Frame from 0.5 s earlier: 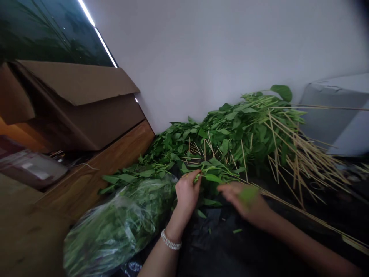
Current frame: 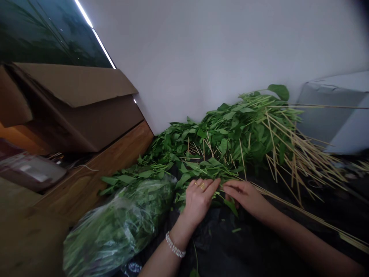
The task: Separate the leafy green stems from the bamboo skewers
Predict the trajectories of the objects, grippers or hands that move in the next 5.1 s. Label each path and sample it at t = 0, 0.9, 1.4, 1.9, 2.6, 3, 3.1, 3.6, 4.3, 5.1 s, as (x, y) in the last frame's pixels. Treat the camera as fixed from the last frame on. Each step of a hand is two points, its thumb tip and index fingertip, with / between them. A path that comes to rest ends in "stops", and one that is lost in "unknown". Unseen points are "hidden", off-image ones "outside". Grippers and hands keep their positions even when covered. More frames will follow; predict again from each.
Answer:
handful of leafy green stems: (186, 189) (200, 191) (187, 189) (200, 185) (189, 189) (190, 182) (183, 181) (186, 182) (198, 187) (193, 187)
left hand: (211, 187)/(219, 179) (205, 183)/(208, 177) (211, 187)/(217, 180) (206, 183)/(209, 181) (217, 189)/(220, 184) (196, 174)/(197, 172) (188, 171)/(189, 169) (191, 172)/(192, 169) (203, 183)/(204, 183) (199, 178)/(201, 174)
right hand: (224, 184)/(222, 192) (230, 180)/(227, 179) (226, 188)/(221, 186) (228, 185)/(224, 187) (227, 187)/(224, 190) (233, 181)/(230, 183) (235, 179)/(233, 180) (232, 185)/(231, 193) (231, 179)/(228, 180) (237, 171)/(230, 177)

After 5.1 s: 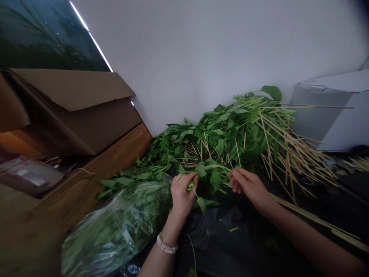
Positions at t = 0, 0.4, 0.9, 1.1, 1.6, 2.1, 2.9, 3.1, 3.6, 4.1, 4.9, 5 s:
handful of leafy green stems: (190, 187) (190, 187) (199, 192) (200, 192) (202, 193) (200, 191) (180, 181) (176, 179) (186, 193) (187, 194) (191, 202) (197, 203)
left hand: (196, 178)/(198, 174) (196, 178)/(199, 173) (207, 185)/(210, 179) (207, 185)/(210, 182) (207, 187)/(212, 180) (207, 185)/(208, 181) (187, 175)/(190, 176) (179, 171)/(182, 171) (216, 191)/(220, 187) (217, 194)/(221, 193) (222, 201)/(229, 193) (246, 235)/(246, 202)
right hand: (232, 170)/(227, 177) (226, 180)/(221, 179) (225, 184)/(218, 183) (224, 185)/(218, 184) (223, 187)/(217, 185) (225, 185)/(219, 185) (225, 186)/(221, 189) (226, 186)/(224, 190) (223, 192)/(223, 196) (225, 192)/(225, 200) (231, 176)/(228, 178) (232, 175)/(228, 177)

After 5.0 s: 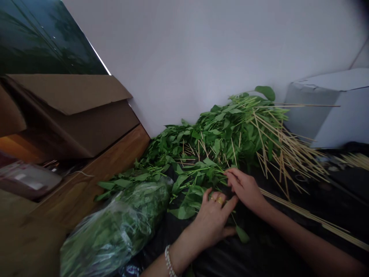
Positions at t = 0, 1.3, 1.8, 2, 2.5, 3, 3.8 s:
handful of leafy green stems: (195, 203) (211, 211) stops
left hand: (242, 233)/(241, 200) (199, 171)/(203, 167) (189, 167)/(189, 161) (184, 166)/(186, 161) (196, 171)/(199, 166) (203, 175)/(206, 172) (182, 165)/(179, 160)
right hand: (228, 174)/(224, 176) (227, 171)/(224, 172) (224, 174)/(221, 180) (224, 174)/(221, 180) (223, 177)/(223, 181) (222, 180)/(221, 183) (223, 175)/(222, 184)

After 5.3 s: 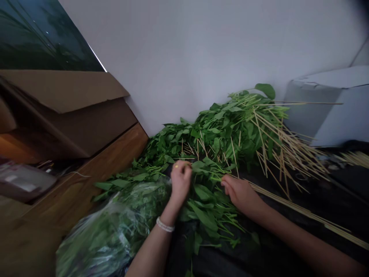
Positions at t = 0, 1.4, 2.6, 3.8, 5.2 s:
small handful of green stems: (188, 168) (191, 174) (196, 187) (198, 185) (178, 174)
left hand: (187, 168)/(192, 170) (189, 168)/(193, 171) (200, 180)/(206, 174) (204, 181)/(207, 175) (185, 170)/(184, 166)
right hand: (223, 182)/(223, 189) (226, 178)/(224, 184) (221, 176)/(213, 187) (218, 185)/(216, 190) (225, 172)/(226, 179)

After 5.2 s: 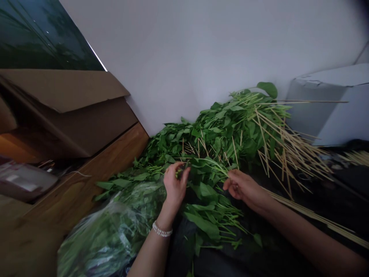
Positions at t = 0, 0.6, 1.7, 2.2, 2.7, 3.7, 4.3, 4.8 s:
handful of leafy green stems: (213, 215) (213, 215) (218, 213) (210, 192) (211, 192) (200, 192) stops
small handful of green stems: (179, 173) (206, 191) hidden hidden hidden hidden hidden hidden
single leaf with thin stalk: (190, 247) (190, 247) (190, 247) (190, 247) (190, 247) (193, 265) (172, 194) hidden
left hand: (186, 169)/(185, 166) (213, 186)/(217, 181) (238, 247)/(238, 196) (207, 197)/(221, 176) (218, 188)/(217, 170) outside/(200, 274) (169, 207)/(177, 202) (172, 200)/(177, 197)
right hand: (227, 172)/(228, 179) (222, 186)/(216, 182) (232, 172)/(229, 177) (232, 172)/(228, 177) (230, 169)/(225, 168) (219, 200)/(212, 192) stops

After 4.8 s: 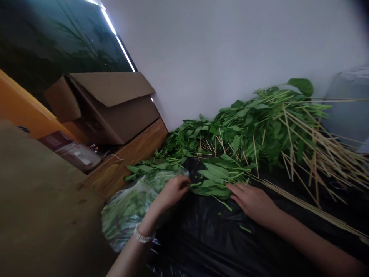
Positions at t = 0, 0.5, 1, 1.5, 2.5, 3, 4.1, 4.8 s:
bunch of leafy stems on bamboo skewers: (232, 166) (232, 166) (232, 166) (232, 166) (232, 166) (229, 167) (230, 171) (229, 173)
left hand: (188, 187)/(193, 186) (183, 199)/(185, 201) (188, 187)/(195, 188) (173, 174)/(178, 169) (152, 150)/(152, 150) (211, 182)/(216, 179) (207, 191)/(212, 185) (179, 185)/(182, 192)
right hand: (234, 195)/(227, 187) (233, 196)/(227, 187) (234, 195)/(227, 188) (234, 196)/(227, 187) (234, 195)/(226, 187) (237, 178)/(230, 179) (228, 191)/(222, 194) (233, 186)/(232, 187)

